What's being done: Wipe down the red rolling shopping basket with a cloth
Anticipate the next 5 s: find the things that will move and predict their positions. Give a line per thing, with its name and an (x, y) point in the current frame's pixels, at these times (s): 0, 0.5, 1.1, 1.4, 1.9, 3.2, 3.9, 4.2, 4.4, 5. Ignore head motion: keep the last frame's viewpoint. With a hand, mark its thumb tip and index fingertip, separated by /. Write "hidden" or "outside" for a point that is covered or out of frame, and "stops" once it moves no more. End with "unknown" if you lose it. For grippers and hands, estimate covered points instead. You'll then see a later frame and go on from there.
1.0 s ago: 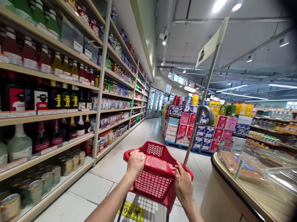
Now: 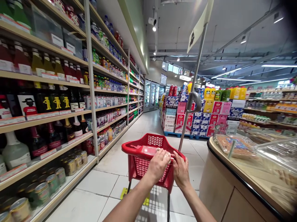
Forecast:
white cloth: (166, 155) (153, 152) (143, 150) (142, 149) (156, 151) (152, 151) (180, 155) (164, 149) (175, 151) (173, 151)
left hand: (161, 159)/(165, 155) (155, 160)/(159, 155) (142, 154)/(147, 148) (144, 154)/(149, 148) (155, 153)/(160, 149) (149, 163)/(149, 147) (152, 160)/(150, 148) (153, 160)/(151, 148) (154, 159)/(151, 148) (153, 161)/(154, 150)
right hand: (174, 161)/(172, 152) (174, 162)/(173, 154) (175, 163)/(173, 155) (176, 164)/(174, 155) (177, 164)/(176, 154) (155, 157)/(151, 149) (176, 154)/(173, 149) (167, 155)/(163, 149) (175, 155)/(172, 149) (175, 159)/(171, 151)

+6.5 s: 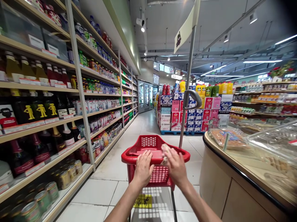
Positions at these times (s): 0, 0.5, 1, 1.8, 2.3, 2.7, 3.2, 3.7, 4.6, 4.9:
white cloth: (165, 152) (180, 153) (168, 151) (162, 150) (158, 150) (155, 151) (149, 150) (155, 151) (172, 150) (157, 152)
left hand: (151, 166)/(153, 154) (152, 164)/(154, 152) (153, 166)/(154, 153) (147, 164)/(147, 152) (147, 164)/(149, 152) (146, 164)/(149, 153) (147, 163)/(149, 152) (145, 163)/(146, 153) stops
right hand: (170, 159)/(167, 151) (176, 155)/(174, 149) (170, 156)/(168, 150) (166, 155)/(164, 147) (161, 158)/(160, 150) (159, 159)/(155, 151) (155, 157)/(152, 148) (160, 156)/(159, 150) (170, 155)/(166, 148) (164, 157)/(161, 150)

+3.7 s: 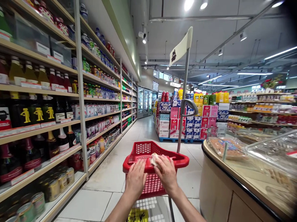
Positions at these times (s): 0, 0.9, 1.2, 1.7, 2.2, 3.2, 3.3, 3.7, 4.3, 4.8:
red rolling shopping basket: (152, 168) (154, 169) (152, 167) (153, 167) (150, 169) (148, 179) (146, 178) (146, 182) stops
white cloth: (154, 160) (172, 159) (156, 160) (170, 155) (164, 161) (184, 170) (174, 169) (174, 168) (189, 169) (171, 174)
left hand: (144, 173)/(145, 161) (145, 173)/(143, 163) (145, 173)/(144, 162) (145, 175)/(145, 163) (154, 181)/(149, 166) (155, 200)/(153, 175) (157, 204)/(155, 177) (153, 201)/(152, 178) (156, 208)/(154, 182) (154, 206)/(153, 181)
right hand: (159, 165)/(158, 158) (169, 164)/(166, 156) (164, 167)/(160, 159) (168, 162)/(164, 156) (169, 166)/(164, 159) (181, 173)/(178, 166) (177, 176)/(173, 168) (176, 176)/(175, 167) (189, 178)/(184, 172) (183, 179)/(177, 175)

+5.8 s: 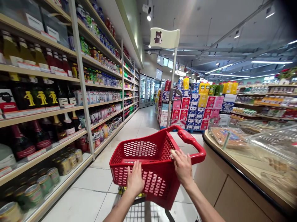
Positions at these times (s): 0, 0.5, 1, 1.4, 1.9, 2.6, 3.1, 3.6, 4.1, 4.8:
white cloth: (173, 154) (144, 163) (172, 180) (180, 176) (180, 168) (177, 171) (185, 153) (195, 148) (180, 153) (172, 151)
left hand: (141, 181)/(140, 163) (133, 184)/(133, 165) (145, 179)/(144, 162) (145, 181)/(145, 162) (143, 181)/(144, 162) (142, 181)/(144, 161) (142, 182)/(144, 162) (144, 182)/(145, 163) (145, 183)/(145, 163) (173, 159)/(171, 150)
right hand: (171, 161)/(166, 155) (150, 166)/(145, 162) (184, 184)/(176, 180) (185, 178)/(179, 174) (184, 176)/(178, 171) (186, 171)/(180, 168) (185, 157)/(180, 154) (192, 155)/(188, 149) (183, 156)/(179, 151) (173, 155)/(173, 145)

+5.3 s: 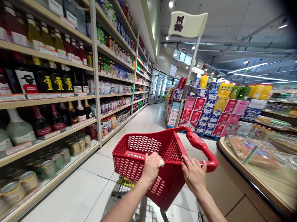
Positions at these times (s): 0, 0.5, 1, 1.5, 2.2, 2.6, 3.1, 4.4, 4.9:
white cloth: (161, 163) (147, 166) (131, 161) (125, 159) (151, 161) (181, 165) (162, 166) (139, 173) (155, 185)
left hand: (155, 165)/(160, 157) (138, 167)/(144, 159) (127, 165)/(134, 157) (122, 163)/(129, 155) (147, 166)/(156, 158) (174, 168)/(181, 161) (162, 172)/(168, 166) (139, 179)/(145, 173) (157, 185)/(162, 181)
right hand: (185, 164)/(185, 157) (185, 171)/(183, 164) (186, 175)/(183, 168) (189, 173)/(184, 167) (204, 169)/(201, 163) (206, 170)/(201, 163) (208, 174)/(204, 166) (206, 175)/(204, 167) (184, 168)/(181, 163)

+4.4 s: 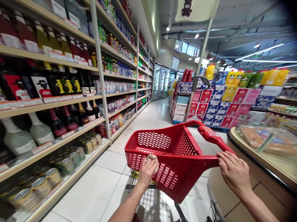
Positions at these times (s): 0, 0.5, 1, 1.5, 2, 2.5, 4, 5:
red rolling shopping basket: (168, 157) (168, 154) (168, 152) (169, 154) (169, 153) (168, 155) (172, 157) (177, 156)
white cloth: (153, 163) (169, 172) (187, 163) (198, 176) (208, 156) (196, 155) (171, 158) (152, 155)
left hand: (154, 168)/(158, 163) (171, 172)/(176, 169) (183, 172)/(189, 169) (205, 179)/(207, 178) (209, 169)/(214, 165) (193, 159)/(196, 151) (168, 158)/(170, 150) (149, 159)/(153, 151)
right hand: (220, 160)/(216, 154) (197, 155)/(194, 151) (201, 158)/(196, 152) (219, 153)/(211, 147) (224, 155)/(215, 146) (202, 153)/(196, 146) (192, 158)/(189, 151) (169, 161)/(167, 155)

